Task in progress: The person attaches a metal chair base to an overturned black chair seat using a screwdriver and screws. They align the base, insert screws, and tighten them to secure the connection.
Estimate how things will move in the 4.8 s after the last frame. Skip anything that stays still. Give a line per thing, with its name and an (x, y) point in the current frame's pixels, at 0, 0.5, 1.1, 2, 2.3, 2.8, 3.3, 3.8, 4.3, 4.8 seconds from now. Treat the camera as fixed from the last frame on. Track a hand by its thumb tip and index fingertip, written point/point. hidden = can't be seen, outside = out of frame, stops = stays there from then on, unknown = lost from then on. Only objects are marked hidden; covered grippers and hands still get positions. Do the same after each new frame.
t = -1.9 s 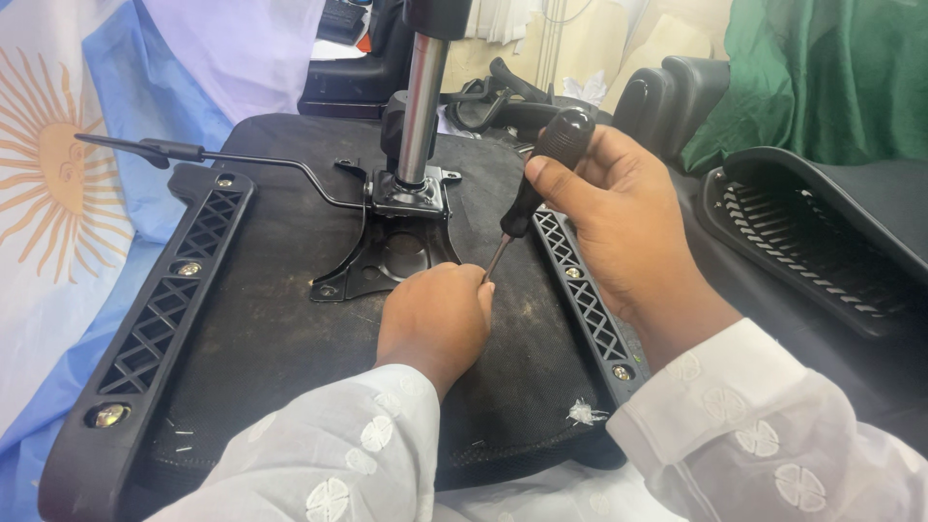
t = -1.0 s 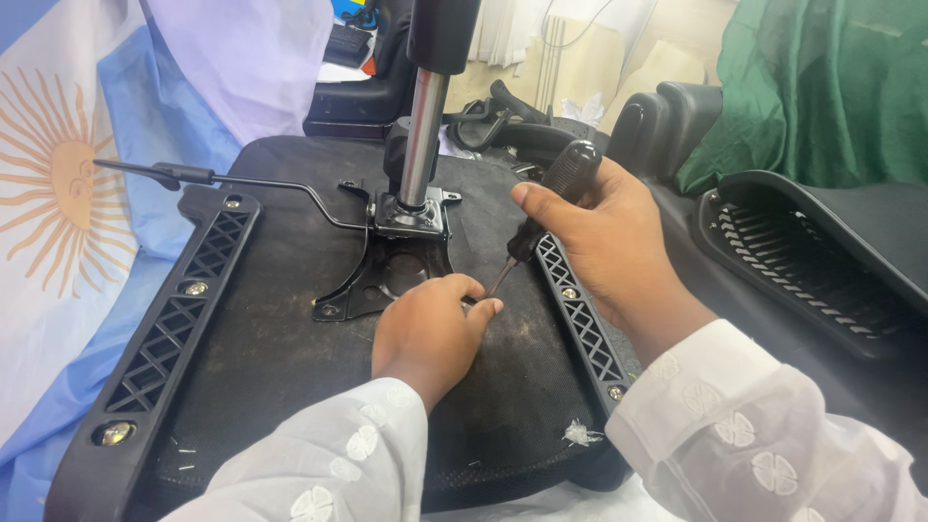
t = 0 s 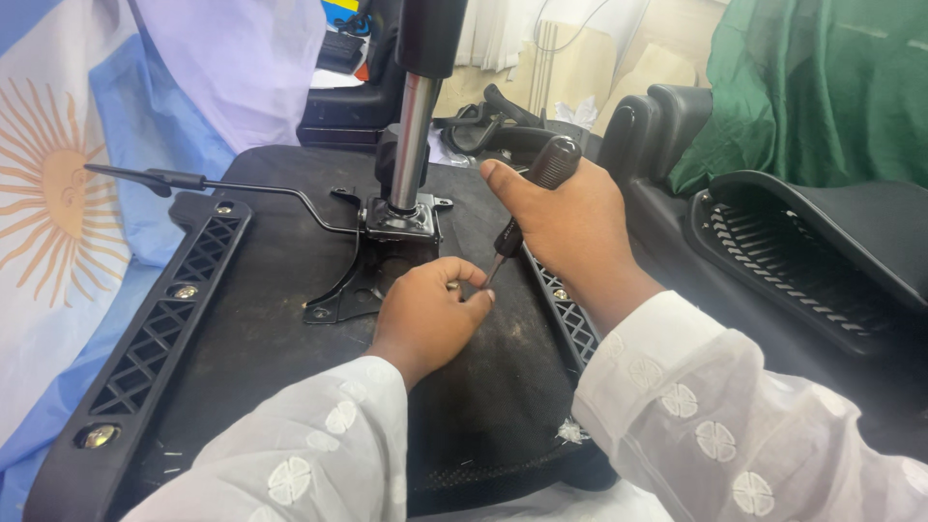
right hand: (489, 167)/(511, 180) (513, 190)/(518, 146) (526, 182)/(527, 135) (513, 162)/(520, 163) (509, 174)/(516, 151) (503, 189)/(504, 154) (518, 186)/(509, 148) (502, 176)/(500, 150) (492, 180)/(508, 159) (491, 194)/(501, 170)

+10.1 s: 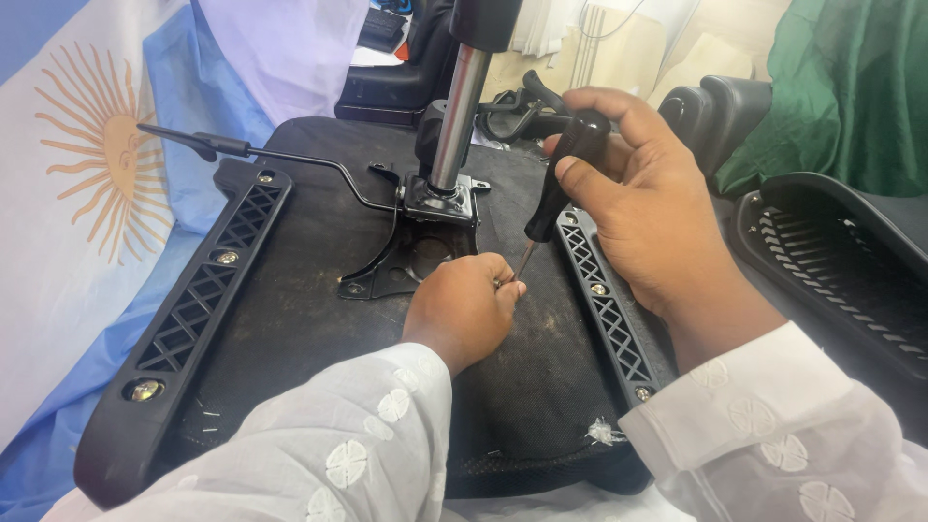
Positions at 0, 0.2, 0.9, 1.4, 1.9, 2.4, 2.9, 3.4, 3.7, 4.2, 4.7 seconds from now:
black-handled screwdriver: (548, 212) (563, 215) (560, 212) (549, 214) (562, 219) (553, 213) (566, 218) (572, 219) (568, 221) (556, 217) (557, 220)
left hand: (519, 285)/(507, 292) (523, 292)/(507, 292) (510, 299)/(494, 301) (500, 302)/(492, 306) stops
right hand: (559, 167)/(562, 101) (566, 163)/(606, 117) (561, 193)/(585, 114) (555, 204)/(563, 116) (559, 191)/(606, 138) (564, 197)/(580, 102) (566, 184)/(599, 130) (572, 192)/(625, 145) (559, 187)/(627, 142) (559, 194)/(580, 120) (557, 183)/(605, 135)

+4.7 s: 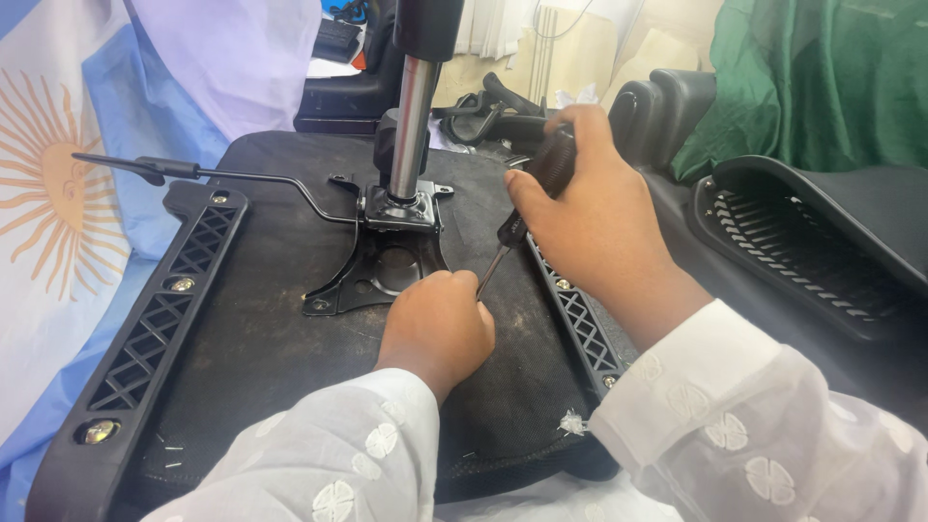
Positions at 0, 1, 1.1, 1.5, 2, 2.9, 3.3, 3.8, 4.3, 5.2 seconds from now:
black-handled screwdriver: (521, 218) (427, 230) (419, 235) (416, 236) (533, 271) (516, 215) (521, 209) (491, 176) (490, 174) (511, 180)
silver screw: hidden hidden hidden (267, 286) (401, 222) (467, 191) (468, 188) (464, 187) (460, 187) (459, 181)
left hand: (473, 305)/(465, 307) (288, 190)/(418, 191) (283, 199)/(409, 200) (295, 212)/(410, 216) (329, 198)/(371, 218) (444, 245)/(397, 227) (450, 233)/(389, 239) stops
right hand: (517, 181)/(561, 131) (391, 271)/(399, 254) (392, 281)/(400, 256) (384, 277)/(396, 268) (471, 234)/(479, 225) (483, 200)/(486, 207) (481, 192)/(484, 198) (472, 195)/(476, 201) (470, 191)/(487, 202) (484, 205)/(495, 208)

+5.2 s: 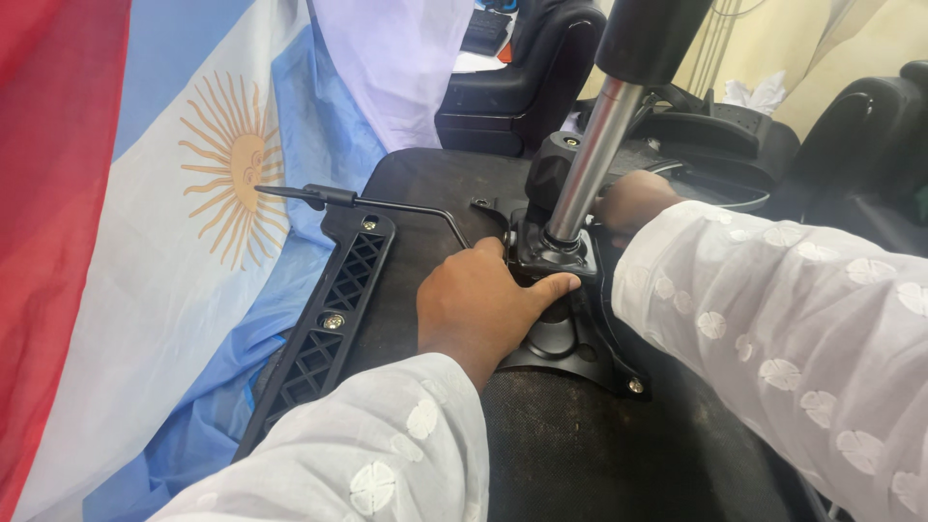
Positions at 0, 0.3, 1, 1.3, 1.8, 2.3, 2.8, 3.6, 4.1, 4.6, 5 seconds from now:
black-handled screwdriver: (644, 196) (655, 200) (634, 132) (631, 134) (641, 134) (640, 117) (625, 126) (618, 121) (614, 118) (612, 120) (606, 121)
left hand: (577, 283)/(503, 275) (562, 281)/(498, 267) (590, 316)/(575, 309) (513, 301)/(463, 271) (475, 315)/(473, 317) (480, 320)/(462, 335) (487, 294)/(469, 306) (615, 336)/(599, 341) (609, 317)/(593, 328) (601, 319)/(589, 328) (601, 322)/(586, 334)
right hand: (602, 218)/(613, 220) (630, 127)/(629, 134) (649, 83)/(679, 56) (654, 87)/(682, 64) (659, 89)/(682, 70) (659, 64)/(685, 43) (640, 84)/(669, 22) (628, 66)/(651, 26) (631, 87)/(639, 20) (610, 85)/(639, 28) (608, 63)/(631, 14)

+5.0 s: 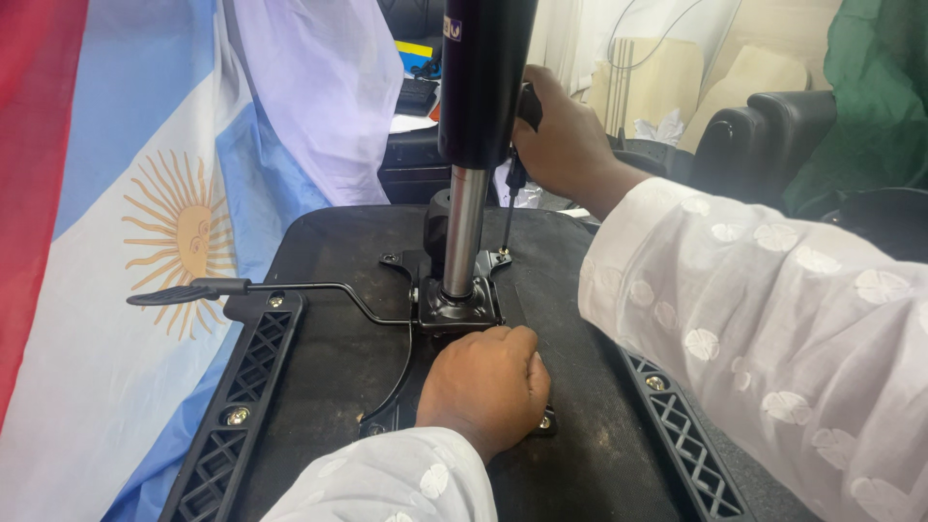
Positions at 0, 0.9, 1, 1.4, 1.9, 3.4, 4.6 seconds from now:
right hand: (507, 123)/(521, 81) (490, 123)/(500, 89) (495, 119)/(516, 69) (520, 127)/(536, 78) (525, 134)/(535, 79) (515, 137)/(535, 83) (515, 107)/(518, 83)

